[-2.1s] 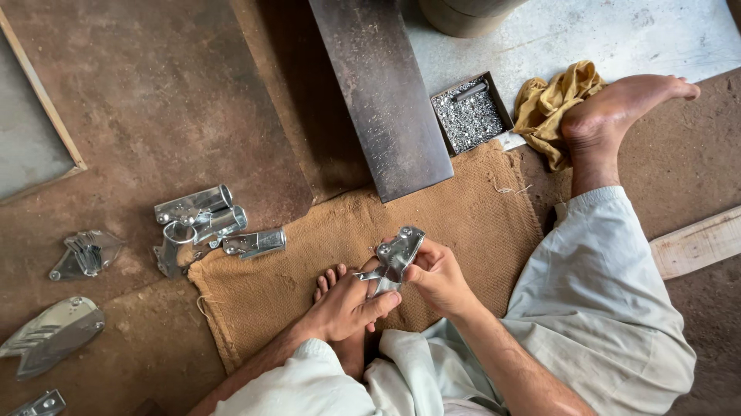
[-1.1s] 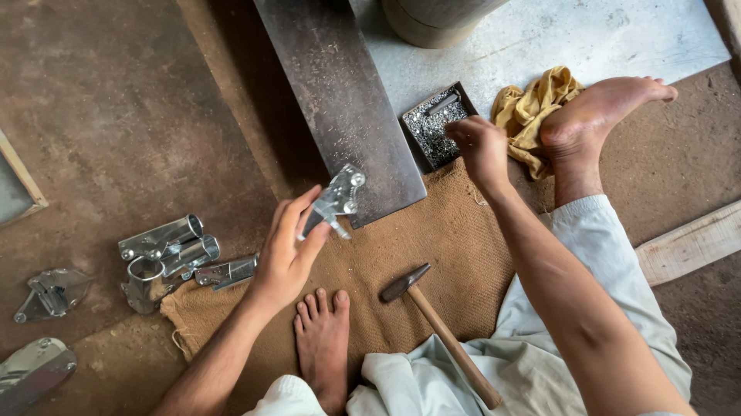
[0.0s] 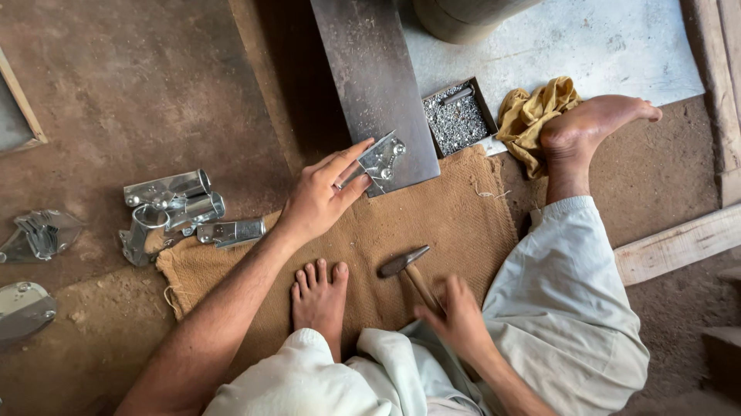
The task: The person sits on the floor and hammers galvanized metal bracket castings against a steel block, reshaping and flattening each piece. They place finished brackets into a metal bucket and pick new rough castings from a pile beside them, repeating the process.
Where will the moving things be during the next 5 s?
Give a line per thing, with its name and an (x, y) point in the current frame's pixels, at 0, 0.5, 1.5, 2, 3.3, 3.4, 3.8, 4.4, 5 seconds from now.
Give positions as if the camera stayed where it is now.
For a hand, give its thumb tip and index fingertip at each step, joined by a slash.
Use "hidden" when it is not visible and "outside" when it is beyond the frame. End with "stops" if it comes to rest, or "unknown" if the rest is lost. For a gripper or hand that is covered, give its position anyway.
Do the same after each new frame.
hammer with wooden handle: (428, 297) (441, 233) (522, 291) (432, 315) (428, 307) (429, 307) (451, 223) (459, 205) (440, 237)
left hand: (368, 180)/(368, 140) (374, 186)/(379, 146) (373, 184)/(383, 147) (360, 199)/(367, 160) (366, 183)/(367, 146) (367, 184)/(368, 147) (372, 190)/(377, 151) stops
right hand: (420, 307)/(440, 285) (449, 267)/(444, 284) (487, 269)/(475, 269) (450, 285)/(451, 291) (430, 319)/(449, 313) (428, 336)/(443, 336) (455, 256)/(455, 272) (457, 232)/(468, 245) (435, 253)/(444, 265)

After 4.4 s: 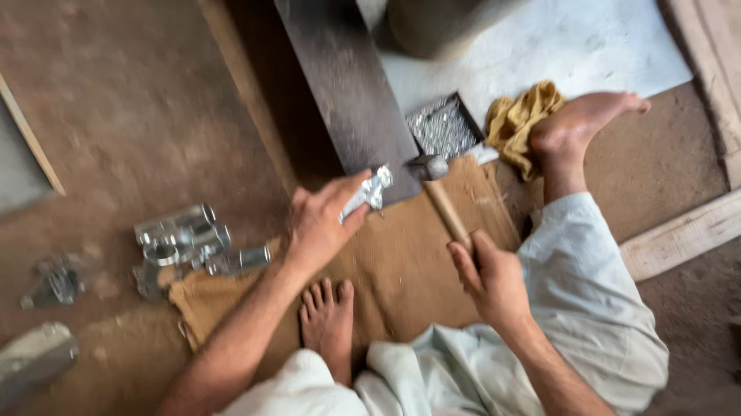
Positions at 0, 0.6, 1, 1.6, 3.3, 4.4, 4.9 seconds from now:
shiny metal bracket with tube and flared plate: (368, 192) (365, 193) (319, 221) (332, 163) (350, 169) (345, 138) (378, 163)
hammer with wooden handle: (449, 215) (438, 248) (437, 320) (437, 320) (431, 288) (429, 313) (439, 307)
left hand: (366, 208)/(365, 172) (361, 209)/(364, 173) (307, 211)/(299, 185) (329, 134)/(330, 142) (359, 145)/(339, 148) (329, 157)/(330, 153) (357, 178)/(354, 160)
right hand: (451, 241)/(464, 253) (434, 264)/(446, 275) (432, 271)/(424, 263) (358, 205)/(376, 182) (535, 146)/(583, 113) (429, 172)/(444, 154) (439, 323)/(438, 324)

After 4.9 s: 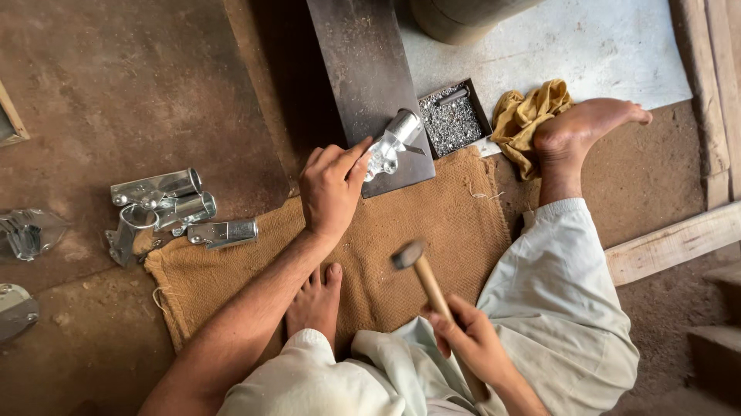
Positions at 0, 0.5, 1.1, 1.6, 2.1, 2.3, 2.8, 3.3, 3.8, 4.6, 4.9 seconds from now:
hammer with wooden handle: (437, 298) (428, 214) (426, 220) (413, 286) (420, 300) (420, 300) (420, 300) (420, 300) (420, 300) (431, 233) (451, 236)
small shiny metal tube bracket: (222, 233) (222, 233) (222, 233) (222, 233) (222, 233) (279, 236) (317, 257) (335, 245) (338, 217) (345, 207) (347, 207)
left hand: (367, 158)/(366, 139) (367, 165)/(376, 141) (368, 163)/(377, 142) (446, 53)/(430, 1) (233, 250)/(226, 217) (294, 257)/(278, 234) (346, 268)/(321, 260) (368, 261)/(347, 246) (371, 221)/(349, 216) (373, 205)/(350, 192) (375, 208)/(353, 198)
right hand: (432, 314)/(430, 314) (435, 244)/(442, 260) (419, 256)/(426, 268) (415, 299)/(417, 304) (397, 254)/(394, 248) (383, 217)/(388, 213) (363, 206)/(373, 188) (376, 250)/(369, 238) (415, 307)/(427, 271) (434, 266)/(443, 273) (449, 263)/(466, 263)

